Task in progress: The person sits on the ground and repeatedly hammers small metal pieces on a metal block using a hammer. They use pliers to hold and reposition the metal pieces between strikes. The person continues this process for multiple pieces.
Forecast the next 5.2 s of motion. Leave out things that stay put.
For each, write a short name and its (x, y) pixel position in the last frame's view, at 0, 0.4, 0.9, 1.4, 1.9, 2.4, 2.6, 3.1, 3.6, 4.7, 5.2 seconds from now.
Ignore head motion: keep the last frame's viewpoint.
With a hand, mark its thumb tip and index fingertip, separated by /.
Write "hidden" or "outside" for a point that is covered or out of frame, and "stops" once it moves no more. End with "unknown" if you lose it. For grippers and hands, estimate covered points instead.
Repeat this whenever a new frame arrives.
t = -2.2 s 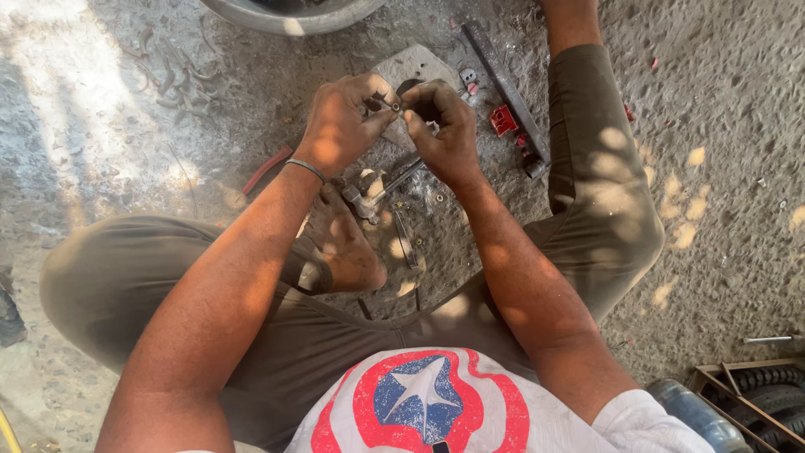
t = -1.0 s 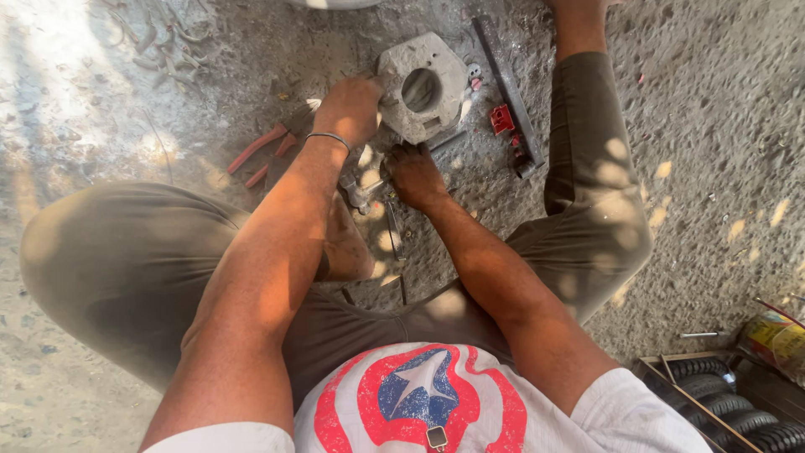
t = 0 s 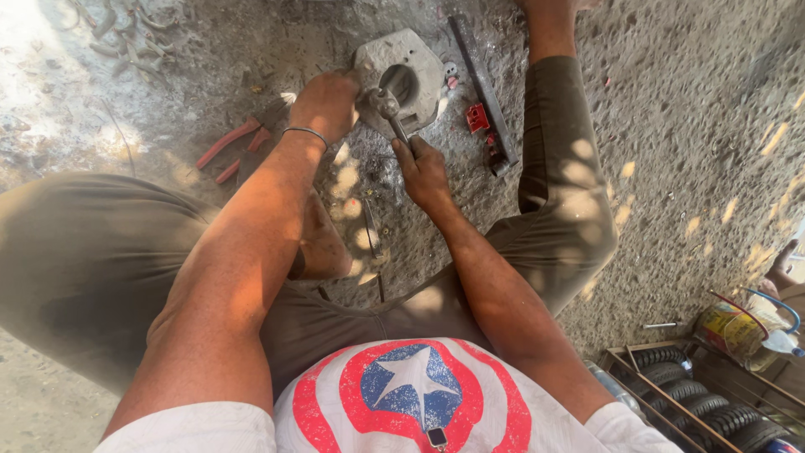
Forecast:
ball-peen hammer with steel handle: (392, 120) (408, 113) (411, 111) (406, 108) (393, 117) (401, 113) (382, 123) (391, 123) (393, 119) (407, 109) (397, 122)
left hand: (346, 104)/(354, 84) (347, 97)/(354, 84) (339, 98)/(353, 86) (353, 110)/(353, 93) (353, 111)/(353, 90) (352, 110)/(355, 86) (353, 110)/(350, 94) (351, 112)/(348, 99) (349, 110)/(348, 98) stops
right hand: (397, 141)/(404, 160) (413, 136)/(413, 154) (413, 133)/(410, 149) (402, 131)/(404, 153) (396, 142)/(402, 163) (403, 138)/(405, 161) (390, 143)/(394, 164) (392, 142)/(398, 164) (396, 141)/(400, 163) stops

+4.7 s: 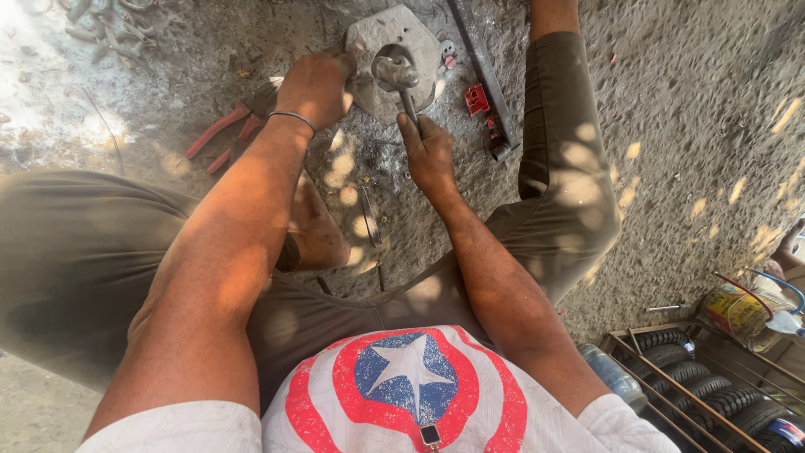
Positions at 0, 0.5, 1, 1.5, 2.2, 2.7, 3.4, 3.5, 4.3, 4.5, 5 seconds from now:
ball-peen hammer with steel handle: (404, 92) (393, 105) (408, 91) (399, 91) (379, 95) (374, 95) (386, 99) (378, 99) (359, 148) (362, 161) (375, 156)
left hand: (344, 90)/(347, 78) (331, 85)/(348, 79) (336, 88)/(350, 78) (328, 80)/(342, 76) (330, 82)/(335, 69) (328, 83)/(329, 76) (340, 86)/(331, 79) (336, 88)/(333, 77) (324, 80)/(323, 68) (348, 70)/(345, 64) (393, 98)/(396, 92)
right hand: (402, 118)/(410, 144) (395, 119)/(400, 137) (404, 111)/(408, 131) (396, 114)/(398, 133) (382, 117)/(386, 137) (379, 119)/(387, 137) (384, 112)/(390, 128) (381, 118)/(389, 133) (364, 163)/(375, 164) (364, 169)/(377, 166) (386, 98)/(391, 88)

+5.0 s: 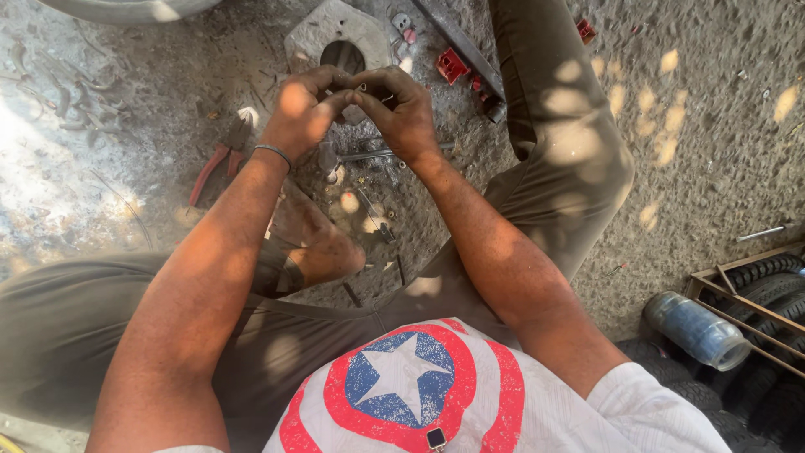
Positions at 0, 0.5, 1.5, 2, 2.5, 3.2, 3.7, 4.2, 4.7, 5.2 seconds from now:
ball-peen hammer with steel handle: (358, 156) (358, 156) (358, 156) (358, 156) (358, 156) (358, 156) (358, 156) (358, 156) (358, 164) (344, 116)
small metal piece with ring end: (350, 88) (321, 72) (356, 92) (289, 20) hidden hidden hidden (276, 79) (304, 80) (248, 66)
small brass nut: (362, 87) (378, 77) hidden hidden hidden hidden hidden hidden hidden hidden
left hand: (356, 94)/(360, 87) (318, 74)/(317, 67) (362, 103)/(360, 76) outside/(286, 6) (9, 73)/(35, 79) (117, 110)/(103, 107) (154, 123)/(143, 117) (274, 83)/(273, 81) (319, 83)/(308, 72) (256, 57)/(248, 55)
right hand: (354, 96)/(354, 84) (368, 80)/(371, 74) (369, 87)/(379, 86) (383, 63)/(381, 76) (370, 71)/(375, 86) (347, 106)/(357, 110) (339, 124)/(351, 127) (363, 163)/(364, 139) (377, 165)/(373, 153) (374, 115)/(383, 134)

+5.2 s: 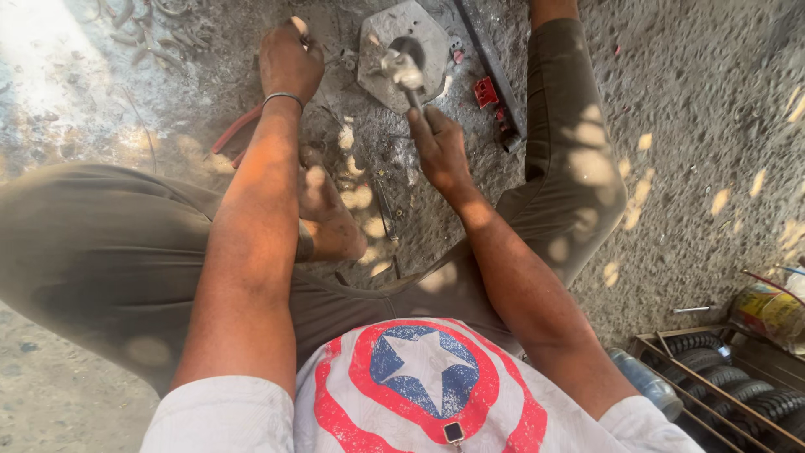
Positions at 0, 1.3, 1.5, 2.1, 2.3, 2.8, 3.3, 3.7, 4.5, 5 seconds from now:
ball-peen hammer with steel handle: (410, 91) (421, 70) (420, 72) (398, 86) (400, 86) (403, 86) (396, 84) (398, 89) (397, 86) (394, 128)
small metal piece with ring end: (306, 40) hidden hidden hidden hidden hidden hidden hidden hidden (368, 41)
left hand: (316, 35)/(309, 31) (362, 78)/(367, 67) (369, 72)/(363, 68) (370, 76)/(365, 66) (368, 70)/(365, 67) (371, 75)/(367, 68) (366, 72)/(366, 69) (370, 75)/(367, 68) (366, 76)/(365, 67) (361, 49)/(359, 41)
right hand: (412, 112)/(413, 134) (414, 88)/(411, 116) (414, 92)/(418, 123) (396, 107)/(404, 134) (399, 105)/(405, 131) (400, 100)/(404, 128) (398, 100)/(403, 122) (397, 105)/(403, 124) (399, 105)/(402, 123) (396, 142)/(403, 145)

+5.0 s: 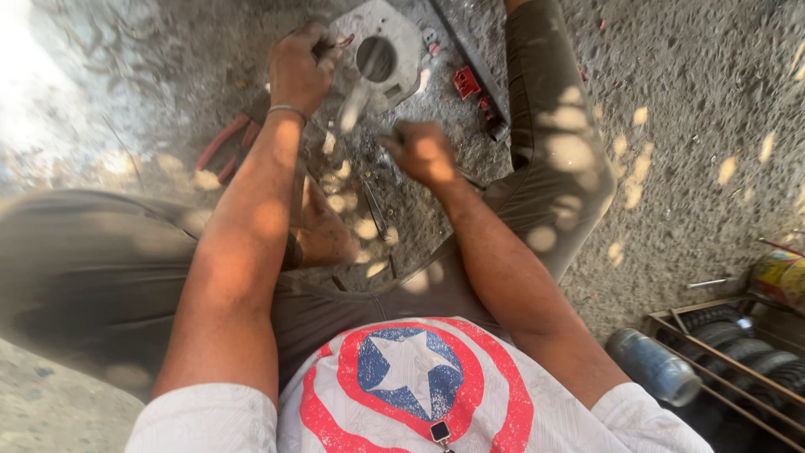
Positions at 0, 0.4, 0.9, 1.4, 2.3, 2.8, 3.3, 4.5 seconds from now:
ball-peen hammer with steel handle: (375, 128) (374, 148) (374, 171) stops
small metal piece with ring end: (341, 43) (342, 54) (343, 68) (284, 85) hidden hidden hidden (363, 77)
left hand: (335, 51)/(332, 44) (338, 81)/(342, 68) (332, 71)/(333, 63) (295, 103)/(290, 65) (334, 87)/(325, 56) (330, 95)/(322, 63) (330, 96)/(318, 71) (364, 87)/(362, 70)
right hand: (380, 141)/(389, 144) (344, 107)/(353, 99) (344, 66)/(349, 61) (391, 59)/(384, 48) (384, 88)/(391, 86) (384, 87)/(390, 82) (383, 90)/(388, 85) (366, 77)/(375, 69)

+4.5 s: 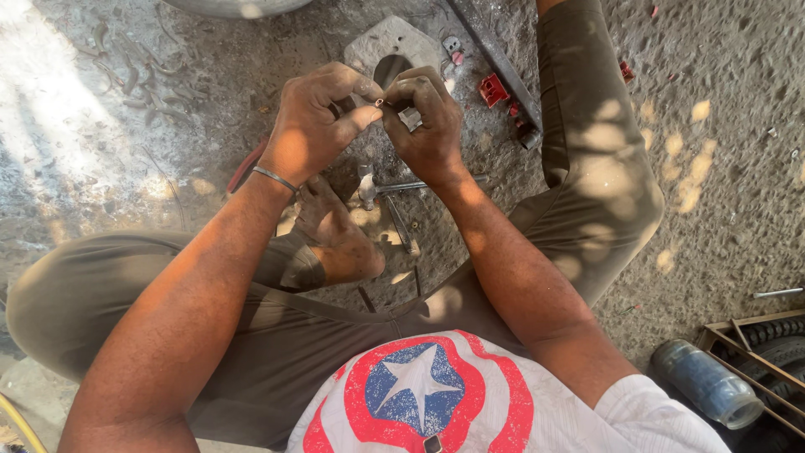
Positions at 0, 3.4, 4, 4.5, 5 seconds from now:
red-handled pliers: (249, 167) (316, 131) (416, 128) (370, 144) (374, 127)
small metal piece with ring end: (377, 103) hidden hidden (307, 31) (328, 48)
left hand: (378, 114)/(375, 97) (271, 13)/(276, 26) outside/(277, 3) (295, 13)/(306, 8) (324, 38)/(329, 30)
right hand: (382, 101)/(390, 95) (350, 168)/(352, 164) (411, 160)/(397, 156) (373, 187)/(377, 156) (368, 164)/(377, 165)

